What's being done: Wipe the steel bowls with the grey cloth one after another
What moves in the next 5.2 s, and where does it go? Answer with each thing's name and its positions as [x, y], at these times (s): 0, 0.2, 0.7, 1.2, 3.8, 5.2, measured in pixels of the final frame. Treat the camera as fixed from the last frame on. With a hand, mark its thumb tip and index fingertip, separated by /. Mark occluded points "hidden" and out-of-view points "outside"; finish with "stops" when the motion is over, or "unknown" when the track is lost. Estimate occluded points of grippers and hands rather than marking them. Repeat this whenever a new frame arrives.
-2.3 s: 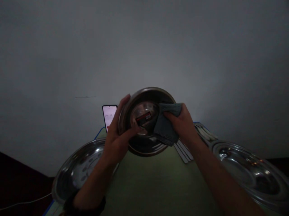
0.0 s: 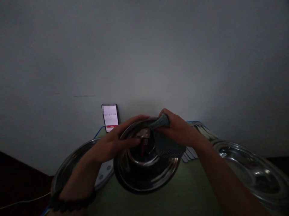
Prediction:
small steel bowl: [147, 156] [146, 167] [145, 119] [151, 155] [136, 116] [131, 114]
grey cloth: [167, 139] [165, 144] [162, 124] [168, 135] [133, 136] [141, 132]
left hand: [141, 143]/[147, 118] [144, 147]/[152, 124] [138, 125]/[121, 93] [137, 127]/[145, 115] [115, 108]/[125, 104] [106, 105]/[118, 100]
right hand: [156, 127]/[162, 124] [151, 135]/[154, 129] [164, 109]/[166, 107] [155, 124]/[162, 116] [132, 139]/[127, 141] [141, 139]/[134, 133]

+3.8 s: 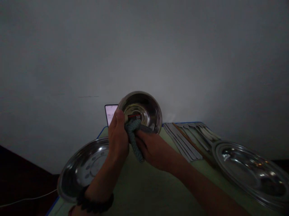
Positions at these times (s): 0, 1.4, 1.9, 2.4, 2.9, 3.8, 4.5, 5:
small steel bowl: [140, 116] [134, 114] [140, 114] [136, 113] [153, 124] [146, 117] [158, 130] [157, 139]
grey cloth: [136, 136] [143, 132] [134, 134] [145, 128] [159, 123] [152, 124] [163, 115] [160, 117]
left hand: [119, 109]/[128, 104] [111, 106]/[121, 101] [117, 110]/[121, 98] [110, 102]/[121, 94] [139, 111]/[143, 105] [132, 118]/[129, 105] [143, 116]/[145, 107] [147, 117]/[147, 109]
right hand: [135, 138]/[130, 140] [144, 139]/[136, 133] [131, 149]/[121, 132] [146, 137]/[139, 132] [163, 122]/[166, 101] [146, 134]/[144, 126] [163, 119]/[168, 102] [163, 116]/[165, 115]

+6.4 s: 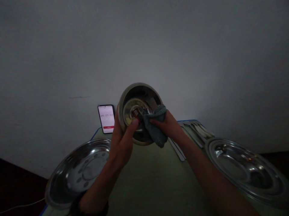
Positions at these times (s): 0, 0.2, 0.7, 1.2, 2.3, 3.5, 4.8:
small steel bowl: [140, 114] [141, 122] [150, 148] [136, 118] [139, 112] [141, 110] [141, 113]
grey cloth: [155, 125] [158, 127] [159, 125] [155, 129] [146, 128] stops
left hand: [137, 119]/[126, 103] [133, 118]/[132, 110] [141, 127]/[143, 114] [122, 113]/[126, 107] [132, 121]/[111, 105] [129, 119]/[122, 102] [141, 136]/[124, 112]
right hand: [150, 120]/[156, 112] [154, 123]/[158, 114] [155, 120]/[158, 117] [152, 120]/[155, 115] [147, 120]/[147, 115] [147, 117]/[145, 116] [143, 121]/[142, 118]

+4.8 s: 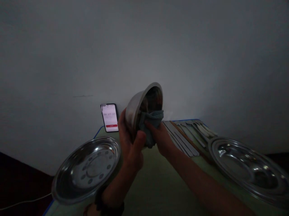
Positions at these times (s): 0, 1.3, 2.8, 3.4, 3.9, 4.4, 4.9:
small steel bowl: [144, 112] [139, 110] [137, 116] [144, 132] [149, 142] [151, 143] [147, 142]
grey cloth: [149, 125] [148, 126] [160, 122] [173, 113] [171, 111] [139, 137] [139, 148]
left hand: [145, 134]/[128, 110] [130, 126]/[118, 104] [126, 115]/[124, 110] unknown
right hand: [146, 119]/[145, 116] [144, 120]/[143, 117] [156, 116]/[157, 123] [177, 104]/[173, 106] [180, 100]/[167, 104] [140, 141]/[139, 131] [138, 155]/[128, 154]

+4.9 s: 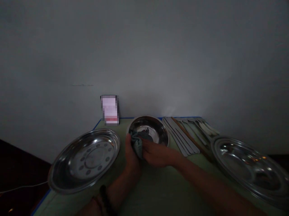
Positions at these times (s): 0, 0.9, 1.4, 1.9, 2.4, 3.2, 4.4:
small steel bowl: [148, 137] [149, 137] [152, 137] [159, 139] [156, 141] [154, 142] [151, 104]
grey cloth: [139, 143] [139, 133] [151, 152] [178, 126] [162, 120] [168, 126] [185, 106]
left hand: [130, 134]/[140, 134] [131, 132]/[141, 129] [132, 130]/[131, 125] [135, 128]/[138, 130] [136, 125]/[139, 131] [137, 121]/[137, 133] [121, 88]/[123, 95]
right hand: [138, 150]/[127, 147] [136, 146]/[129, 140] [155, 162]/[150, 154] [176, 135]/[173, 138] [167, 142]/[161, 116] [168, 120]/[160, 123] [179, 90]/[169, 98]

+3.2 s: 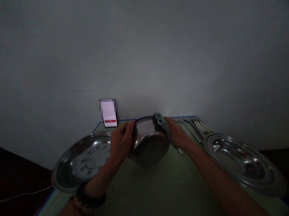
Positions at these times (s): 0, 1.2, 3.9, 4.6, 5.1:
small steel bowl: [149, 141] [146, 106] [151, 142] [142, 104] [150, 129]
grey cloth: [162, 125] [176, 106] [169, 124] [173, 116] [175, 112]
left hand: [133, 122]/[134, 133] [117, 93]/[119, 99] [153, 113]/[152, 126] [118, 101]/[124, 97] [138, 101]/[137, 114]
right hand: [162, 120]/[155, 123] [170, 93]/[162, 100] [154, 113]/[154, 121] unknown

